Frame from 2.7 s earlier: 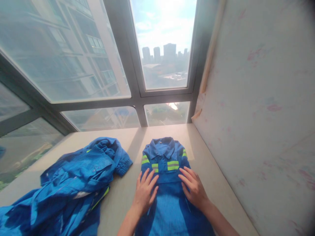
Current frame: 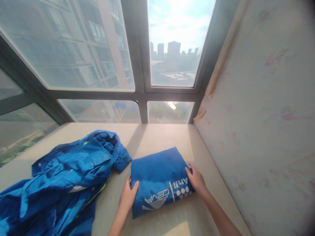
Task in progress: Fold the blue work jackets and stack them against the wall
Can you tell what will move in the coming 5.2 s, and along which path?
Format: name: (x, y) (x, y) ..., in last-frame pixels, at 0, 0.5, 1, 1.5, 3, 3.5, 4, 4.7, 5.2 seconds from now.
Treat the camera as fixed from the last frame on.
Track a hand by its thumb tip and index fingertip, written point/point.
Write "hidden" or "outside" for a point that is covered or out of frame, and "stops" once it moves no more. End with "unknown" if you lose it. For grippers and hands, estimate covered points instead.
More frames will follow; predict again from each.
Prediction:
blue work jacket with reflective stripes: (160, 180) (164, 185) (167, 182) (178, 160) (185, 138) stops
right hand: (187, 167)/(187, 163) (192, 177)/(189, 172) (166, 203)/(165, 187) (180, 169)/(179, 160) (194, 158)/(197, 153) (195, 160)/(197, 154) stops

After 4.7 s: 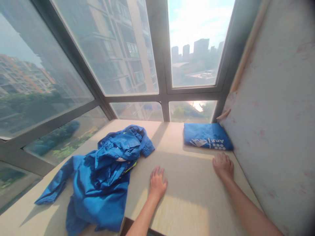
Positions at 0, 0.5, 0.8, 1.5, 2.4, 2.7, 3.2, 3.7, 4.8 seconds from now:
blue work jacket with reflective stripes: (117, 150) (117, 150) (117, 150) (118, 149) (138, 138) (147, 165) (145, 172) (146, 172) (173, 181)
left hand: (164, 178)/(163, 169) (164, 178)/(163, 169) (162, 176)/(162, 168) (120, 145)/(117, 142) (138, 113)/(136, 108) (167, 161)/(172, 159) (131, 162)/(136, 157) (141, 174)/(147, 168) (172, 191)/(171, 181)
right hand: (215, 159)/(218, 154) (215, 159)/(219, 154) (215, 158)/(218, 154) (215, 158)/(218, 154) (215, 159)/(218, 155) (215, 159)/(219, 155) (216, 160)/(219, 155) (215, 159)/(219, 155) (219, 162)/(216, 162)

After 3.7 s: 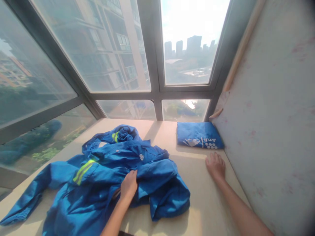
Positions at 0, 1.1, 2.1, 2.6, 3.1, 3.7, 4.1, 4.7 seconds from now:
blue work jacket with reflective stripes: (138, 176) (165, 186) (164, 186) (169, 187) (170, 185) (171, 174) (174, 172) (175, 178)
left hand: (132, 180)/(139, 173) (165, 198)/(164, 187) (157, 205)/(158, 198) (161, 208)/(161, 203) (155, 206)/(150, 190) (158, 181)/(164, 168) (151, 169)/(158, 162) (159, 216)/(166, 209)
right hand: (208, 159)/(211, 154) (212, 164)/(209, 163) (233, 187)/(228, 184) (253, 217)/(245, 204) (197, 196)/(198, 186) (196, 194)/(196, 184) (204, 196)/(204, 182) (185, 197)/(183, 181)

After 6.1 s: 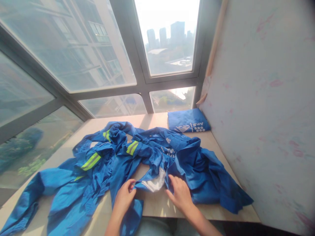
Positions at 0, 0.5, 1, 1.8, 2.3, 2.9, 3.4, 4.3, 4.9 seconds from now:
left hand: (133, 189)/(136, 182) (131, 183)/(131, 184) (126, 180)/(121, 176) (159, 191)/(159, 186) (175, 201)/(181, 196) (172, 203)/(178, 206) (174, 205)/(178, 207) (171, 196)/(173, 195) (172, 191)/(174, 192)
right hand: (170, 189)/(169, 177) (191, 174)/(187, 173) (197, 176)/(196, 175) (197, 178)/(197, 180) (190, 188)/(188, 188) (185, 190)/(182, 189) (186, 194)/(182, 190) (177, 195)/(174, 195) (176, 187)/(175, 187)

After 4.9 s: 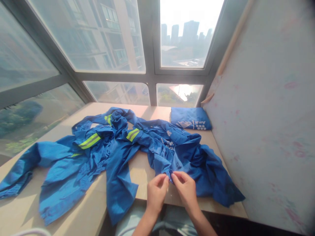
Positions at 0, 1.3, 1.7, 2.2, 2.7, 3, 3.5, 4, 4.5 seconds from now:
blue work jacket with reflective stripes: (170, 153) (173, 153) (172, 152) (172, 151) (171, 152) (170, 155) (169, 161) (169, 157) (168, 149)
left hand: (168, 177)/(170, 178) (172, 179)/(174, 181) (173, 179)/(174, 182) (158, 175)/(159, 180) (154, 168)/(154, 165) (153, 173)/(154, 169) (141, 166)/(143, 164) (136, 142)/(136, 142) (123, 126)/(124, 125)
right hand: (173, 174)/(171, 174) (176, 177)/(171, 177) (176, 177)/(173, 177) (175, 181)/(169, 178) (173, 190)/(168, 190) (176, 162)/(173, 163) (184, 131)/(185, 132) (182, 129)/(182, 129) (185, 116)/(188, 118)

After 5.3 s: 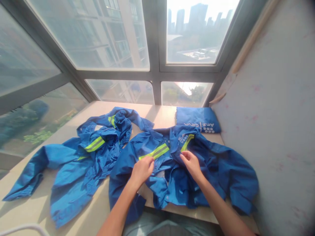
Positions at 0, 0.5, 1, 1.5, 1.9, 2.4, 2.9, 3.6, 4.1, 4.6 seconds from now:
left hand: (153, 163)/(155, 163) (164, 146)/(162, 144) (164, 146)/(164, 148) (172, 154)/(173, 157) (171, 154)/(173, 156) (171, 157)/(175, 158) (148, 174)/(150, 165) (148, 175)/(151, 165) (149, 168)/(151, 161) (150, 148)/(151, 143)
right hand: (180, 154)/(180, 155) (181, 158)/(180, 159) (182, 151)/(181, 151) (176, 154)/(174, 153) (177, 155)/(173, 153) (177, 162)/(173, 156) (181, 168)/(179, 166) (182, 173)/(178, 166) (180, 155)/(179, 155) (175, 137)/(177, 135)

